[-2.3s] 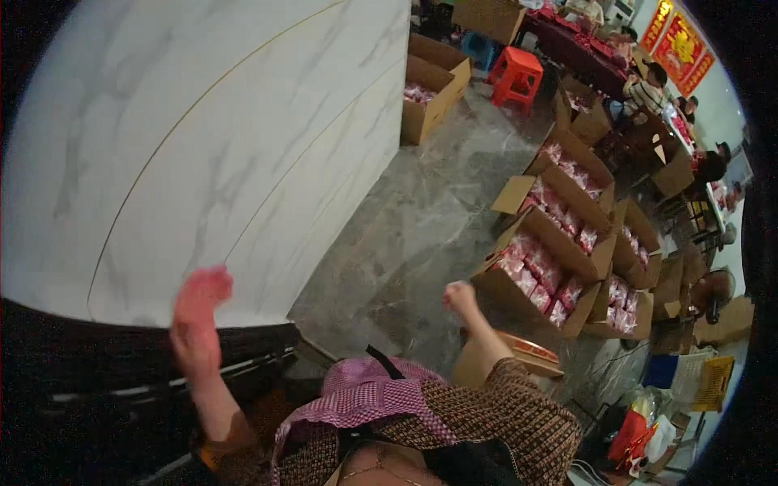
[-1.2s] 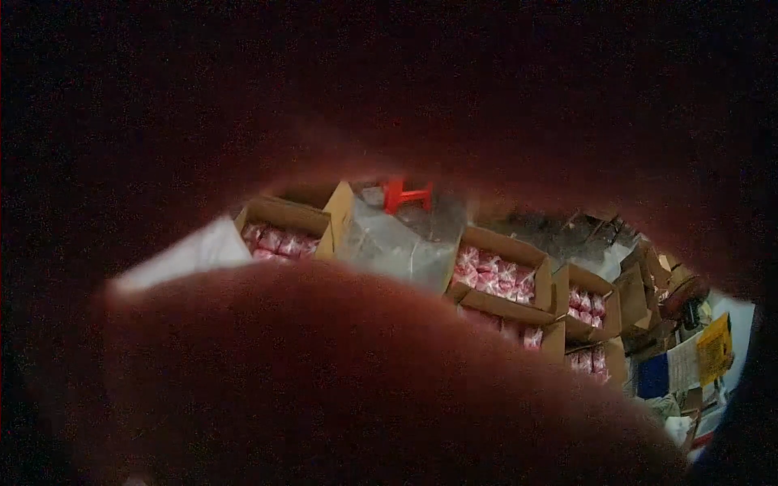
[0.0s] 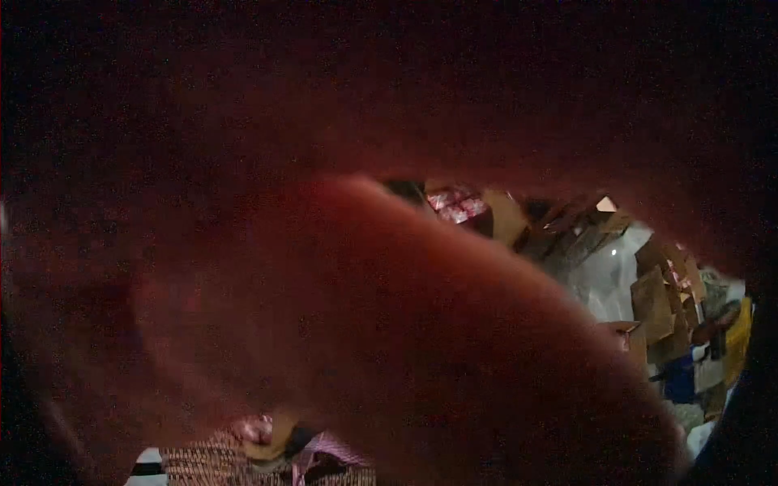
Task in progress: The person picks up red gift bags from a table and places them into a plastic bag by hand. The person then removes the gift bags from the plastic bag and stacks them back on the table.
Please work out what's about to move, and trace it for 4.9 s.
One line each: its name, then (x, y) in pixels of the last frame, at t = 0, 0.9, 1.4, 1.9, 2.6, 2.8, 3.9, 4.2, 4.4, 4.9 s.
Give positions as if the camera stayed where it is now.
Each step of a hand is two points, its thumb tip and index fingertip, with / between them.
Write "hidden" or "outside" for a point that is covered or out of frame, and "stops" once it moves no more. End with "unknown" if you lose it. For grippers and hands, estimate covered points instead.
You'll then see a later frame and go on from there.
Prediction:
clear plastic bag: hidden (336, 82) (336, 82) (336, 82) (336, 82) (336, 82) (319, 100) (346, 65) (374, 58) (401, 90)
right hand: (656, 468)/(638, 464) (481, 310)/(486, 314) (499, 202)/(497, 206) (484, 217)/(487, 219) (421, 119)/(424, 117) (422, 116)/(425, 118) (426, 109)/(427, 111) (412, 95)/(413, 97) (397, 76)/(401, 75) (415, 84)/(416, 86)

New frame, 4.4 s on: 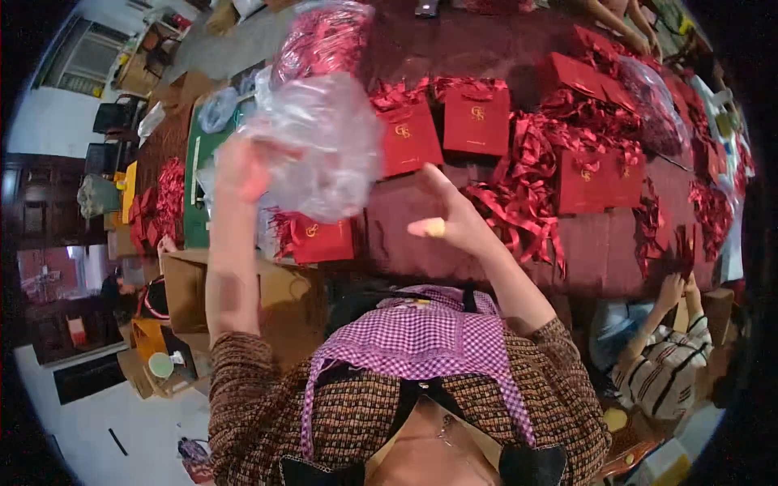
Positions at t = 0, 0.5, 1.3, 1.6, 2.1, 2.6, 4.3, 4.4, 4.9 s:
clear plastic bag: (316, 146) (431, 218) (436, 227) (448, 229) (453, 229) (447, 237) (444, 224) (438, 220) (449, 219)
left hand: (258, 125)/(274, 124) (389, 205)/(396, 188) (409, 184)/(414, 182) (416, 197)/(405, 181) (408, 232)/(409, 220) (383, 254)/(372, 224) (431, 247)/(433, 228) (427, 275)/(420, 266) (429, 253)/(429, 248)
right hand: (413, 228)/(432, 166) (476, 189)/(480, 186) (456, 270)/(433, 253) (459, 234)/(453, 220) (442, 222)/(439, 216) (468, 239)/(467, 235) (441, 204)/(437, 200) (441, 192)/(439, 184) (449, 217)/(448, 215)

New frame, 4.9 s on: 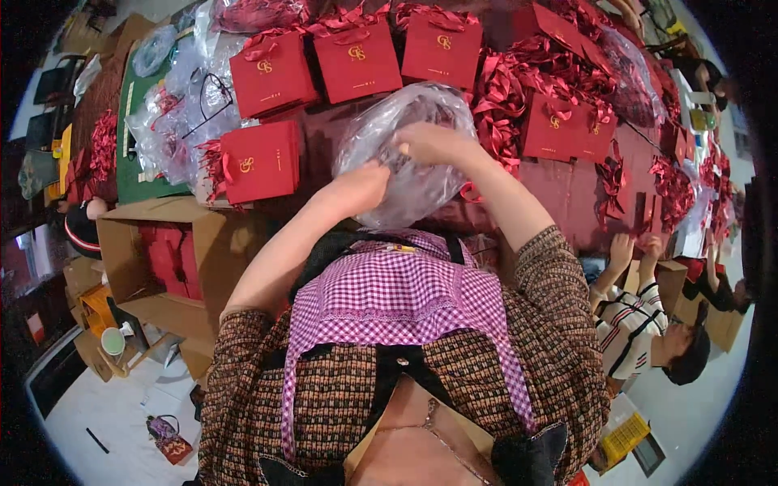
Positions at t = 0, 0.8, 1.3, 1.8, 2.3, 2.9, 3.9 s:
clear plastic bag: (404, 153) (381, 156) (377, 155) (385, 156) (400, 170) stops
left hand: (381, 189)/(381, 184) (352, 170)/(352, 118) (363, 184)/(372, 170) (370, 184)/(369, 176) (524, 138)/(516, 144) (532, 122)/(517, 125) (516, 98)/(512, 101)
right hand: (404, 151)/(403, 149) (419, 204)/(422, 201) (403, 184)/(400, 178) (395, 188)/(383, 175) (554, 163)/(546, 161) (549, 138)/(539, 142) (550, 130)/(556, 131)

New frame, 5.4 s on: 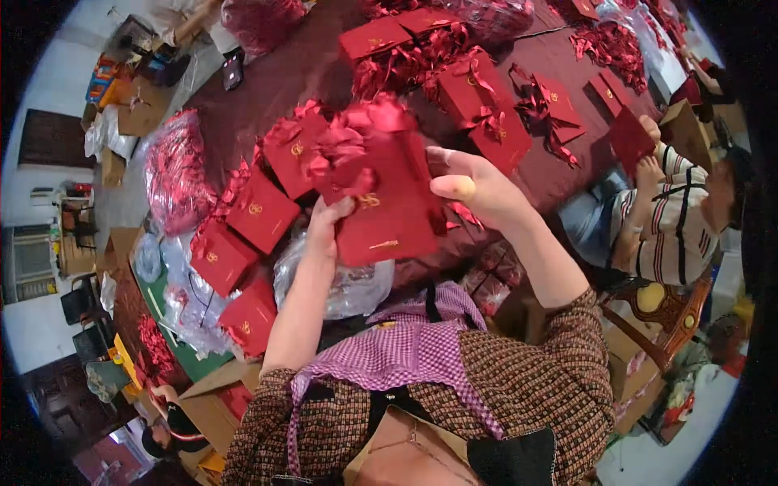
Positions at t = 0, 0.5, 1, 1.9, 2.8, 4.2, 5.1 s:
thick stack of red gift bags: (379, 197) (433, 261) (439, 225) (404, 228) (427, 242) (407, 239) (439, 124)
small stack of red gift bags: (468, 87) (468, 87) (468, 87) (468, 87) (468, 87) (468, 87) (496, 86)
red gift bag with ribbon: (501, 137) (501, 137) (501, 137) (501, 137) (501, 137) (526, 95) (546, 95)
left hand: (352, 200)/(357, 172) (404, 255)/(410, 228) (416, 238)/(428, 218) (365, 175)/(383, 175) (401, 216)/(408, 215) (374, 241)/(381, 236) (407, 132)/(412, 127)
right hand: (432, 183)/(419, 152) (490, 233)/(469, 214) (465, 236)/(468, 216) (444, 222)/(423, 219) (444, 232)/(437, 224) (529, 71)/(525, 69) (506, 83)/(509, 86)

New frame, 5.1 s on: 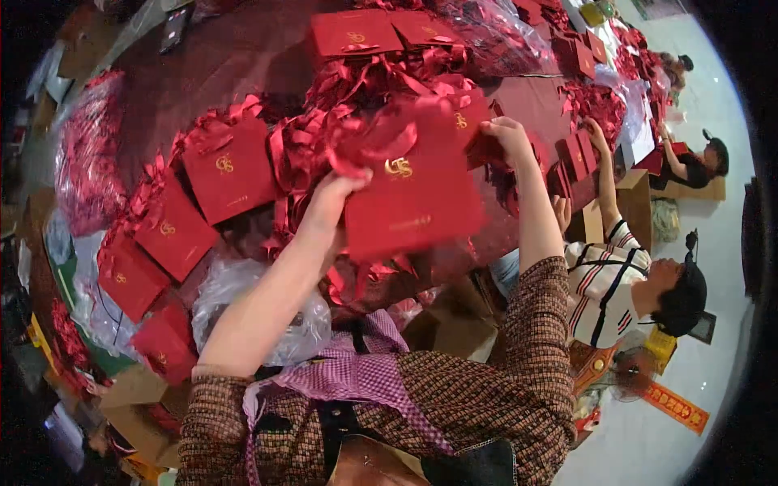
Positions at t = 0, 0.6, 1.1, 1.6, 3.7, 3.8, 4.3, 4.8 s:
thick stack of red gift bags: (407, 182) (428, 137) (410, 141) (408, 144) (267, 292) (269, 291) (287, 279) (356, 311)
small stack of red gift bags: (468, 122) (461, 117) (448, 123) (448, 137) hidden hidden hidden hidden
red gift bag with ribbon: (521, 152) (528, 150) (528, 150) (528, 150) (484, 178) (488, 172) (507, 222) (572, 198)
left hand: (362, 178)/(368, 168) (402, 123)/(397, 112) (381, 128)/(382, 116) (376, 134)/(379, 119) (210, 288)/(214, 259) (214, 284)/(218, 257) (250, 269)/(267, 263) (319, 290)/(330, 281)
right hand: (481, 122)/(482, 125) (464, 124)/(468, 122) (452, 127)/(450, 127) (450, 135)/(445, 132) (482, 202)/(495, 201) (482, 193)/(496, 190) (520, 244)/(515, 228) (583, 212)/(587, 186)

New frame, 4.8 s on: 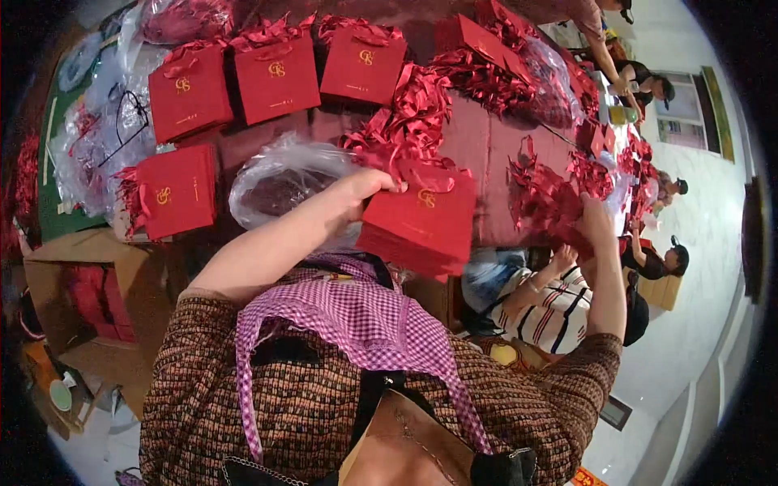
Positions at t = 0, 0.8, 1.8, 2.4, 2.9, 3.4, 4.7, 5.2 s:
thick stack of red gift bags: (419, 216) (434, 208) (378, 255) (383, 261) (385, 251) (289, 196) (290, 142) (280, 143)
left hand: (398, 186)/(407, 185) (396, 158)/(394, 161) (367, 199)/(376, 192) (359, 224)/(376, 193) (351, 236)/(358, 190) (237, 214)/(255, 184) (258, 171)/(266, 133) (247, 175)/(241, 144)
right hand: (578, 219)/(584, 203) (444, 200)/(411, 174) (390, 240)/(354, 209) (394, 248)/(359, 183) (371, 236)/(331, 181) (401, 212)/(367, 179) (346, 241)/(364, 191) (398, 242)/(406, 208)

